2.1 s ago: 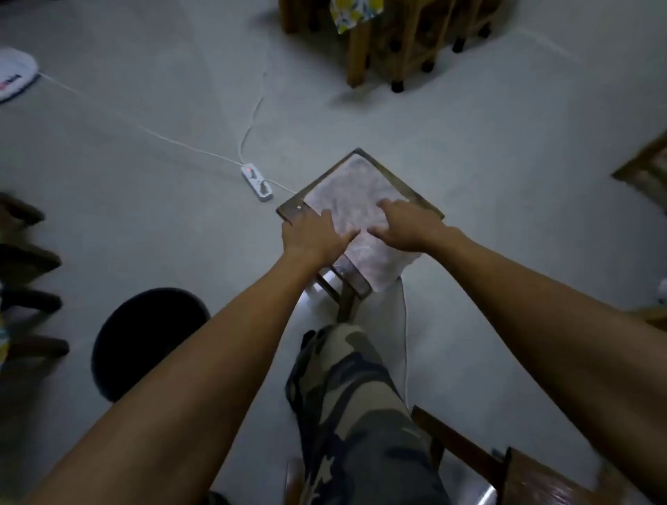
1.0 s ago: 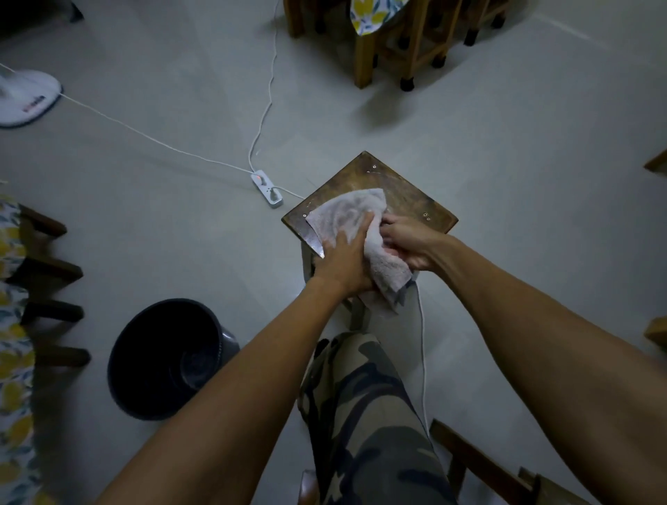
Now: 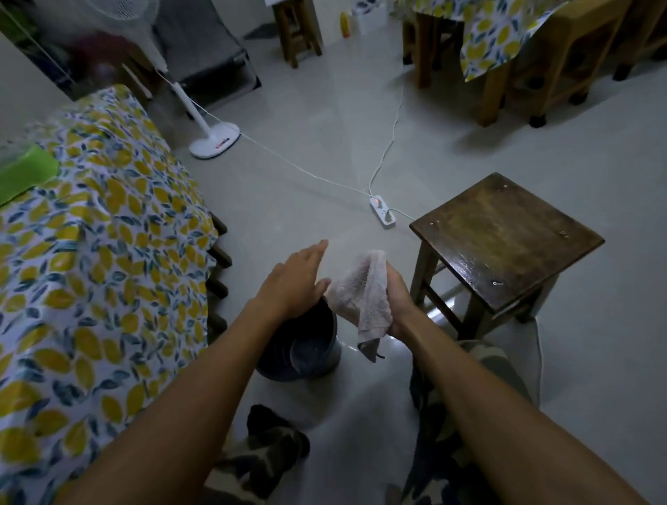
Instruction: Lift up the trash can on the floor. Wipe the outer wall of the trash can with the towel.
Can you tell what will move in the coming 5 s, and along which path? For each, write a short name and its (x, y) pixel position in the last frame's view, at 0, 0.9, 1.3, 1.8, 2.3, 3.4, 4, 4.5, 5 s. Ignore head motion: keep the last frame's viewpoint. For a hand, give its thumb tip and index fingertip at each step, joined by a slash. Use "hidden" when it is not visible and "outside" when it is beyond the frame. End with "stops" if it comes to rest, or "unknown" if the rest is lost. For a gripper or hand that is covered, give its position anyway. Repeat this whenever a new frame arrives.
pale pink towel: (364, 297) (370, 327) (368, 317) (364, 326) hidden (313, 318) (318, 316) (331, 318) (336, 324)
black plastic trash can: (300, 342) (294, 316) (303, 310) (300, 319) (292, 320) (302, 311) (303, 314) (302, 313) (308, 325)
left hand: (328, 278)/(324, 238) (332, 318)/(330, 304) (308, 308)/(301, 294) (307, 341)/(283, 307) (292, 350)/(275, 308) (307, 339)/(285, 310) (309, 352)/(283, 315) (310, 352)/(279, 314) (317, 376)/(294, 340)
right hand: (371, 260)/(359, 268) (374, 302)/(360, 313) (370, 292)/(359, 304) (366, 306)/(355, 309) unknown

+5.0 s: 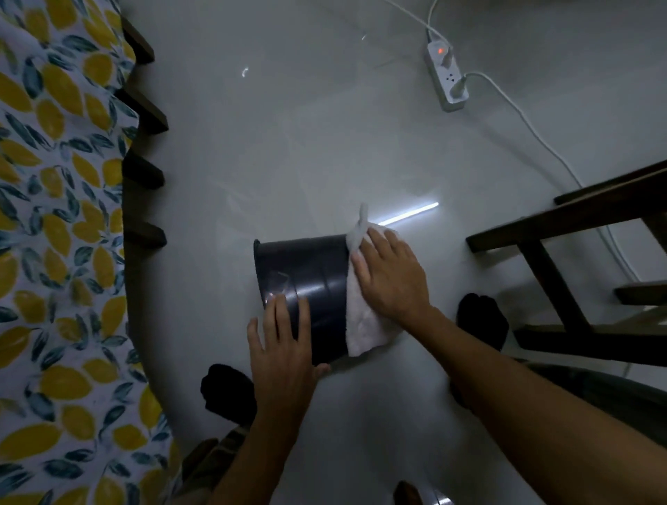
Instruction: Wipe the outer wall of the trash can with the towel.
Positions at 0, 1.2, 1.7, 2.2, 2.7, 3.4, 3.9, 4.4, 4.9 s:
pale pink towel: (371, 292) (375, 332) (359, 333) (367, 328) (366, 296) (386, 327) (375, 356) (384, 355) (367, 357)
black plastic trash can: (325, 297) (334, 344) (332, 337) (334, 329) (331, 313) (348, 351) (362, 378) (357, 388) (357, 373)
left hand: (335, 382)/(294, 312) (350, 400)/(292, 305) (345, 390)/(292, 296) (337, 387)/(296, 291) (350, 385)/(302, 328) (380, 392)/(317, 321) (389, 417)/(308, 338) (396, 431)/(309, 355) (387, 420)/(321, 352)
right hand: (359, 255)/(362, 243) (364, 289)/(368, 268) (342, 282)/(343, 258) (348, 277)/(361, 257) (335, 320)/(333, 283) (358, 320)/(357, 294) (350, 399)/(332, 363) (338, 306)/(347, 313) (319, 335)/(316, 324)

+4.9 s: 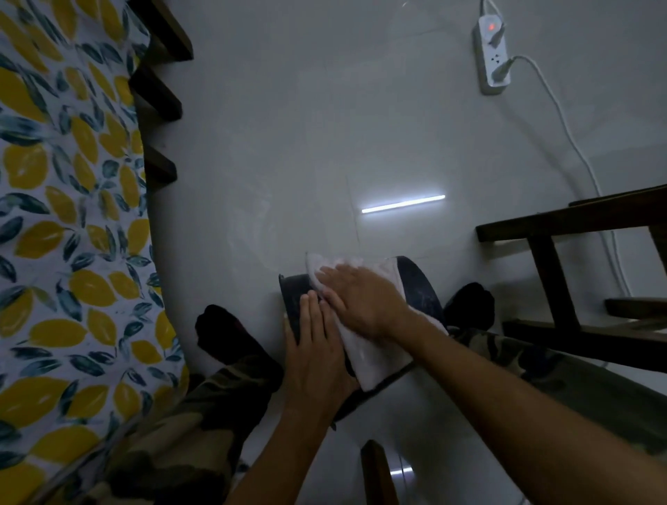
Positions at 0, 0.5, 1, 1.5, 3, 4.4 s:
pale pink towel: (367, 318) (379, 309) (422, 307) (401, 310) (379, 295) (432, 328)
left hand: (376, 377)/(322, 306) (378, 386)/(322, 309) (381, 377)/(322, 295) (389, 360)/(327, 284) (377, 334)/(297, 267) (359, 343)/(322, 331)
right hand: (325, 288)/(321, 280) (338, 313)/(333, 285) (397, 325)/(407, 294) (380, 265)/(391, 254) (382, 284)/(380, 262) (469, 271)/(456, 279)

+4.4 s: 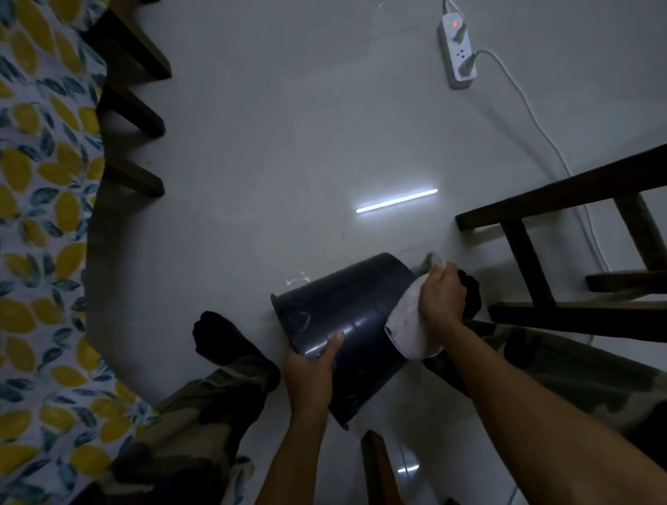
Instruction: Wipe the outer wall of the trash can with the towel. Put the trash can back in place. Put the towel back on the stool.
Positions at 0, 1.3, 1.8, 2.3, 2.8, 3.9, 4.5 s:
pale pink towel: (414, 315) (414, 313) (418, 381) hidden hidden outside outside
black plastic trash can: (347, 331) (302, 268) (297, 261) stops
left hand: (343, 334)/(308, 326) (378, 324)/(356, 289) (395, 347)/(409, 277) unknown
right hand: (443, 258)/(434, 268) (447, 282)/(432, 287) (461, 331)/(426, 331) unknown

